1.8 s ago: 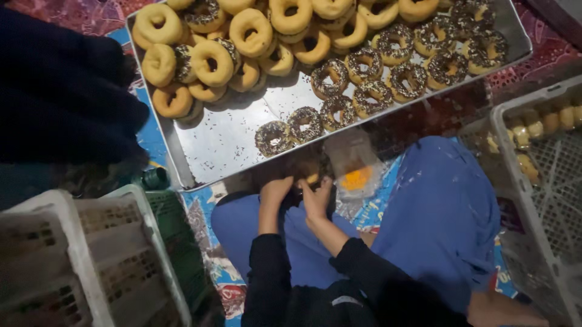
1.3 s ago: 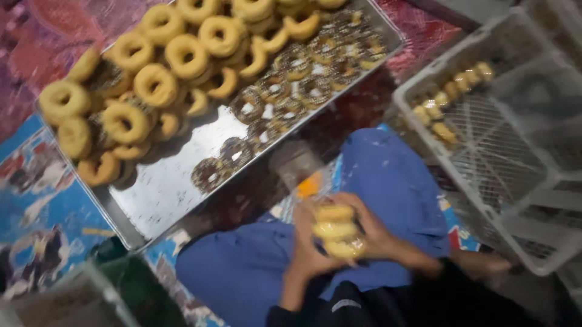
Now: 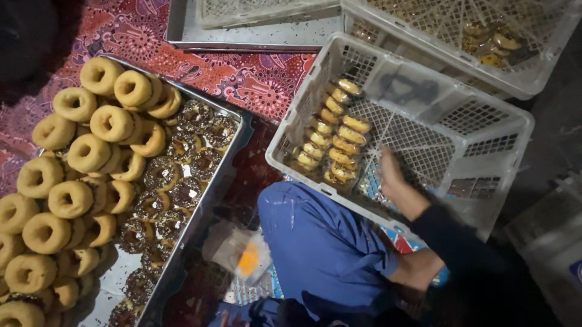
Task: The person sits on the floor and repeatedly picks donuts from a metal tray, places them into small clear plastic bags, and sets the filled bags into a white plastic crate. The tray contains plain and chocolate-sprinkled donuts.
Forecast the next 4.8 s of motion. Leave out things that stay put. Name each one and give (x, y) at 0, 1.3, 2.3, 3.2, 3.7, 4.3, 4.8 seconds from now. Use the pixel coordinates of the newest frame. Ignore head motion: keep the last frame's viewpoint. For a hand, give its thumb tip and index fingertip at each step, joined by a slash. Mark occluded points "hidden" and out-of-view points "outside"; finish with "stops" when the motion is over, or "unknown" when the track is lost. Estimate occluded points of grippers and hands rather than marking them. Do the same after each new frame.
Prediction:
chocolate-sprinkled donut: (125, 316) (125, 316) outside outside outside outside outside
clear plastic bag with yellow logo: hidden (229, 240) outside outside outside outside outside
left hand: (238, 292)/(224, 278) outside outside outside outside outside outside
right hand: (378, 145)/(375, 150) (243, 238)/(241, 235) outside outside outside outside outside

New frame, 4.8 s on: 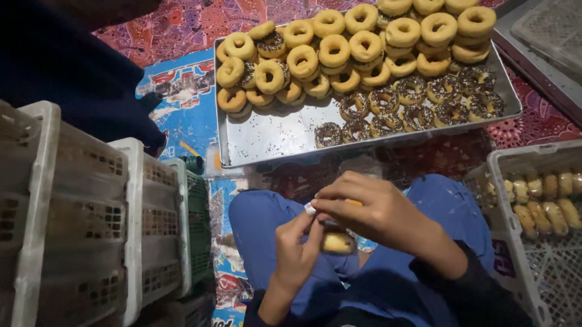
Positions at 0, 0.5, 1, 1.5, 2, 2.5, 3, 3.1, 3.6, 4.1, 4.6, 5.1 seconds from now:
chocolate-sprinkled donut: (336, 242) (300, 232) (300, 225) (280, 195) (300, 184) (317, 174) stops
chocolate-sprinkled donut: (328, 135) (328, 135) (328, 135) (328, 135) (328, 135) (328, 135) (327, 134) (320, 128) (296, 196) (314, 217) (325, 244) (273, 201)
clear plastic bag with yellow logo: (333, 236) (297, 230) (299, 216) (282, 197) (301, 185) (317, 174) stops
clear plastic bag with yellow logo: hidden hidden hidden hidden (362, 182) (373, 177) (258, 192) (253, 189) (265, 184) (310, 218) (322, 241) (272, 201)
left hand: (321, 217)/(323, 209) (281, 218)/(283, 207) (279, 216)/(273, 200) (263, 210)/(263, 213) (310, 186)/(301, 189) (376, 200)/(380, 184) (235, 190)/(244, 186) (228, 189)/(239, 184) (247, 186)/(255, 170) (278, 196)/(278, 185) (316, 224)/(317, 230) (261, 211)/(251, 193)
right hand: (327, 220)/(318, 203) (386, 164)/(391, 160) (300, 221)/(305, 187) (299, 206)/(297, 211) (362, 193)/(368, 183) (372, 204)/(370, 187) (314, 139)/(340, 111) (309, 135)/(326, 105) (299, 206)/(323, 160) (306, 212)/(301, 200) (321, 229)/(309, 215) (349, 212)/(348, 167)

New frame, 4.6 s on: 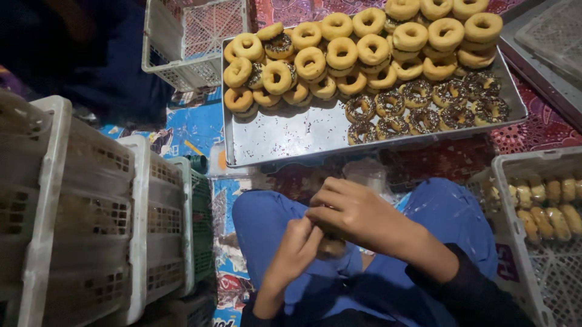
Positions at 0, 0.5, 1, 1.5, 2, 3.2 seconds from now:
chocolate-sprinkled donut: (331, 245) (279, 202) (304, 241) (291, 222) hidden hidden
clear plastic bag with yellow logo: (329, 242) (278, 201) (303, 233) (292, 224) hidden hidden
clear plastic bag with yellow logo: hidden hidden hidden hidden (367, 179) (291, 183)
left hand: (322, 225)/(323, 230) (268, 210)/(257, 193) (282, 206)/(285, 208) (278, 219)/(274, 225) (321, 186)/(308, 182) (274, 184)/(278, 176)
right hand: (329, 229)/(317, 215) (354, 214)/(353, 169) (308, 206)/(299, 201) (328, 212)/(327, 214) (366, 190)/(363, 185) (354, 116)/(375, 82)

